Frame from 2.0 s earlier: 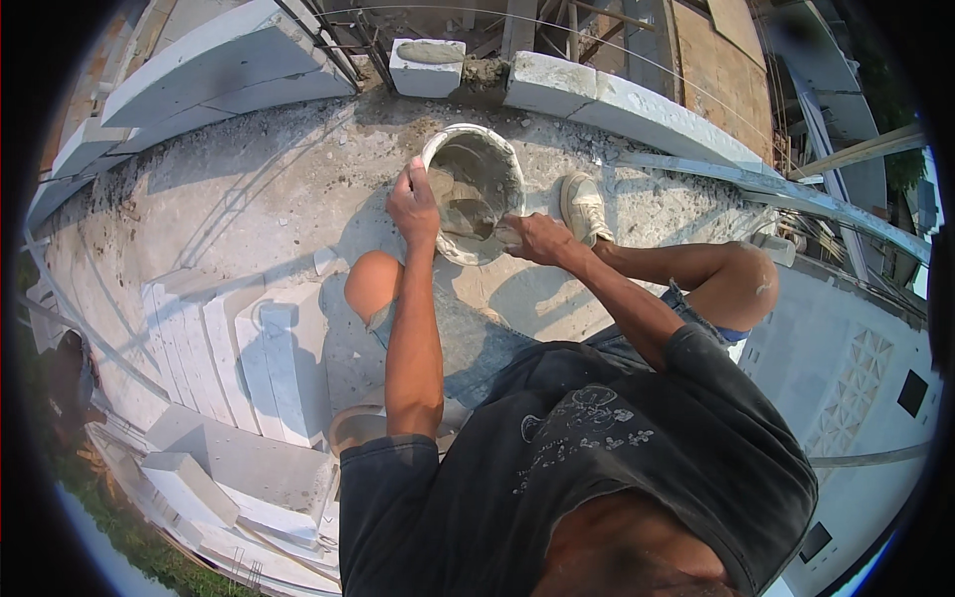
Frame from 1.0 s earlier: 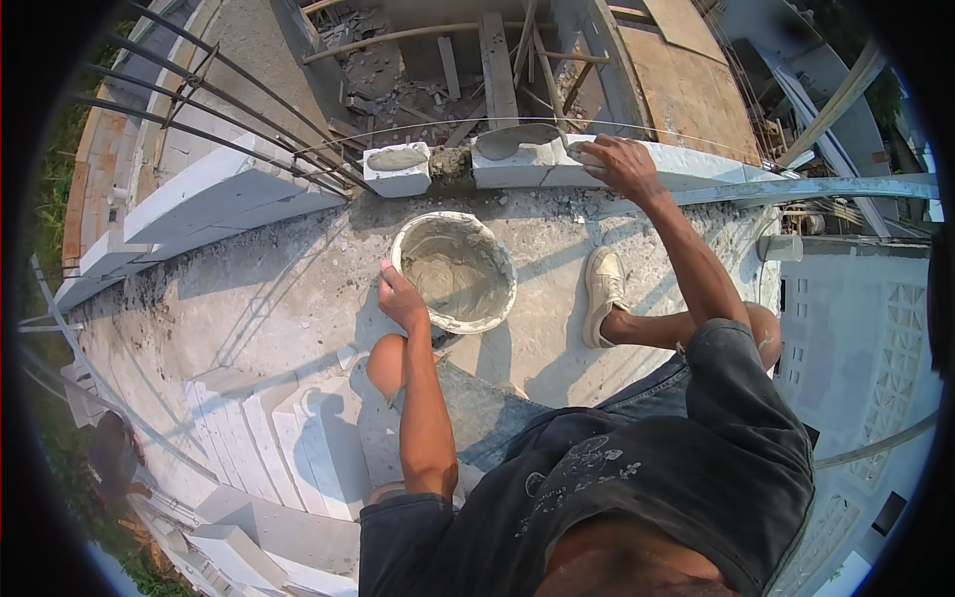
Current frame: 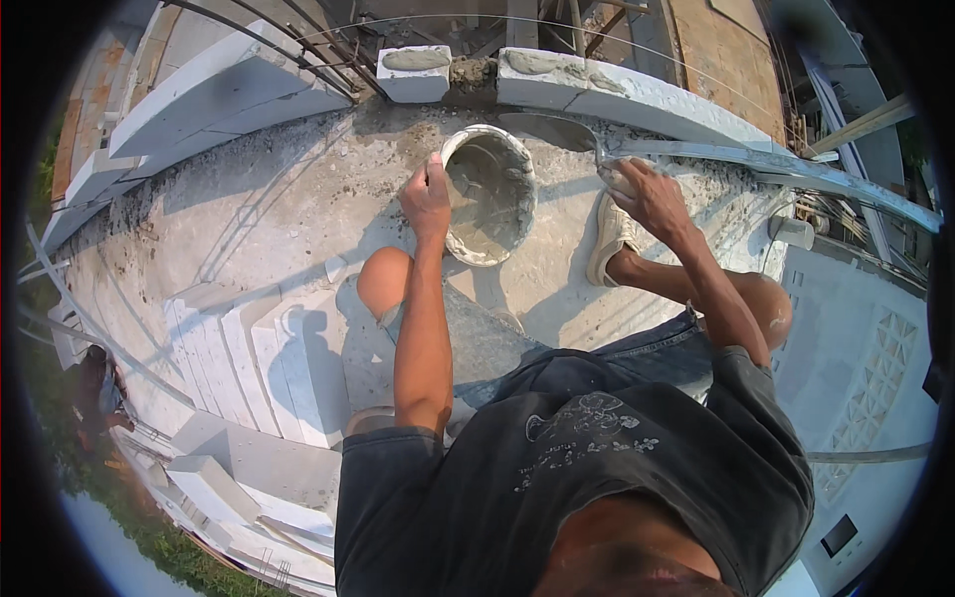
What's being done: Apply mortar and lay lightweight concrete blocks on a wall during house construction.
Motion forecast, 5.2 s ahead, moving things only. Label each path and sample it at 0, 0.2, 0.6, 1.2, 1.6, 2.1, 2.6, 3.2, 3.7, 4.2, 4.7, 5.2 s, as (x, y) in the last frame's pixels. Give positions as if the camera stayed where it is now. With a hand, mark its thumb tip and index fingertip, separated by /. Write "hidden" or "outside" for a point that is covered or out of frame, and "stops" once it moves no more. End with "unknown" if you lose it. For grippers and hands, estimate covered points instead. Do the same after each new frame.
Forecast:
steel trowel with wooden handle: (579, 142) (521, 185) (509, 216) (536, 204) (641, 94) (686, 108) (625, 122) (540, 100) (642, 124) (694, 140) (664, 118) (628, 122)
left hand: (434, 158)/(439, 170) (462, 160)/(459, 162) (482, 179)/(478, 173) (403, 160)/(412, 166) (417, 167)/(418, 171) (441, 163)/(438, 166) (438, 165)/(434, 165) (414, 180)/(416, 180) (413, 179)/(416, 179) (422, 174)/(423, 177) stops
right hand: (621, 192)/(615, 167) (564, 213)/(554, 198) (535, 241)/(525, 224) (575, 232)/(581, 236) (670, 131)/(670, 115) (703, 147)/(704, 129) (630, 144)/(640, 143) (529, 121)/(538, 121) (630, 144)/(640, 128) (719, 170)/(723, 153) (684, 120)/(681, 113) (664, 158)/(659, 153)

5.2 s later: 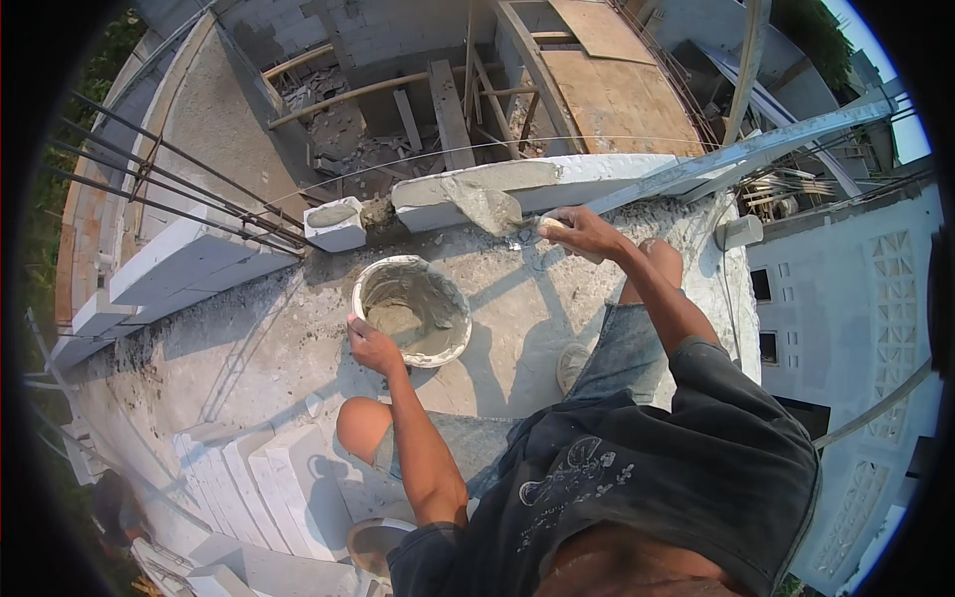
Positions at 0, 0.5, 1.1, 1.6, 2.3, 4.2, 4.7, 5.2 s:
steel trowel with wooden handle: (504, 215) (559, 191) (483, 271) (421, 302) (442, 297) (567, 176) (557, 189) (703, 232)
white mortar bucket: (410, 310) (416, 310) (423, 317) (419, 320) (425, 324) (412, 310) stops
left hand: (351, 316)/(360, 315) (354, 318)/(359, 317) (370, 307)/(374, 307) (366, 302)/(373, 311) (381, 300)/(385, 305) (345, 312)/(347, 309) stops
right hand: (544, 234)/(546, 231) (539, 241)/(562, 221) (503, 321)/(499, 294) (474, 336)/(454, 320) (481, 330)/(473, 316) (565, 195)/(544, 190) (553, 203)/(556, 199) (744, 281)/(739, 255)

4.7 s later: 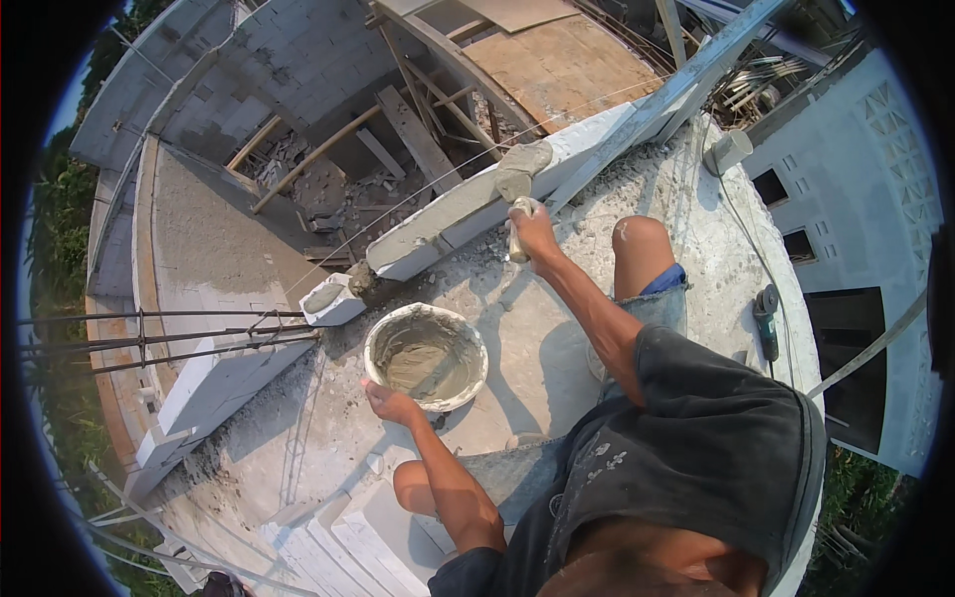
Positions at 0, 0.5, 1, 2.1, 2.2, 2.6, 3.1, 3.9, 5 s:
steel trowel with wooden handle: (516, 194) (676, 185) (627, 134) (626, 153) (598, 157) (640, 181) (626, 208) (552, 153) (503, 232)
right hand: (516, 211)/(520, 202) (738, 224)/(726, 194) (676, 162)/(664, 139) (657, 186)/(654, 170) (638, 191)/(635, 174) (659, 228)/(663, 206) (646, 239)/(644, 221) (579, 163)/(577, 156) (513, 248)/(501, 262)

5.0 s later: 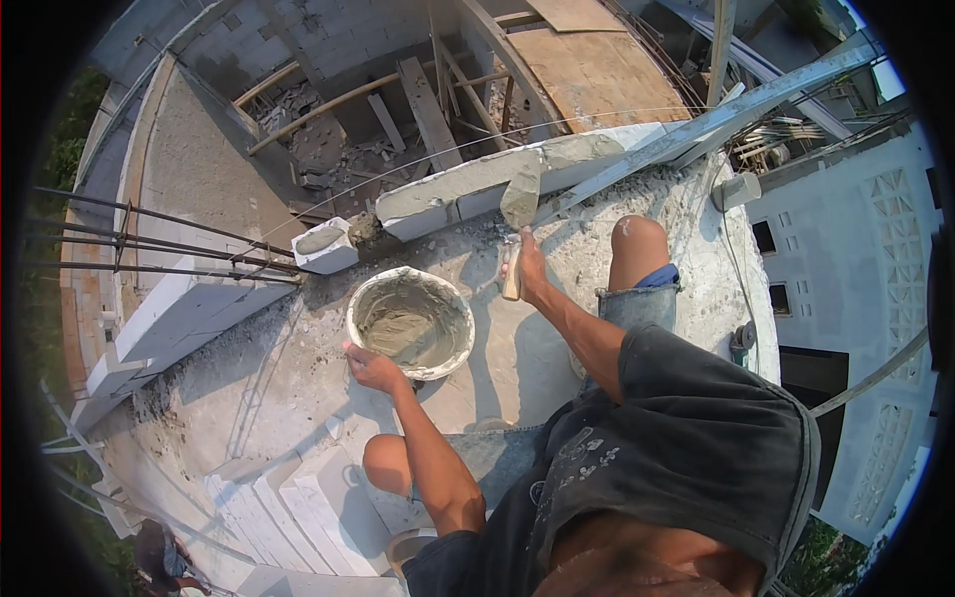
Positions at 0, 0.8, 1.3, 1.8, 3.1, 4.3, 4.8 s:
steel trowel with wooden handle: (519, 212) (407, 348) stops
white mortar bucket: (410, 322) (380, 356) stops
short white concrete block: hidden outside outside outside (265, 558) (272, 524) (272, 524)
long white concrete block: (310, 587) (310, 587) (310, 587) (310, 587) (310, 587) (314, 585) outside
left hand: (345, 344)/(356, 339) (317, 389)/(320, 396) (460, 556)/(473, 544) outside outside outside/(391, 591) outside
right hand: (527, 229)/(511, 241) (461, 314)/(437, 295) (483, 358)/(444, 329) outside/(328, 596) (237, 563)/(246, 545) (239, 595)/(234, 577) (179, 525)/(202, 522)

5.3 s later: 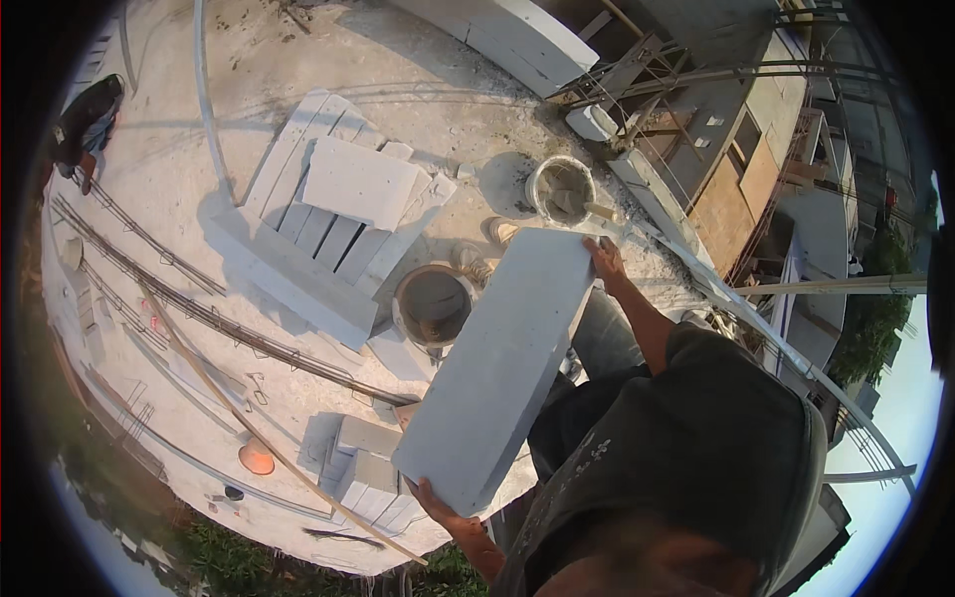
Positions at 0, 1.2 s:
long white concrete block: (500, 366) (604, 283)
left hand: (438, 488)/(408, 462) (624, 225)/(616, 225)
right hand: (587, 238)/(589, 241) (643, 352)/(632, 359)

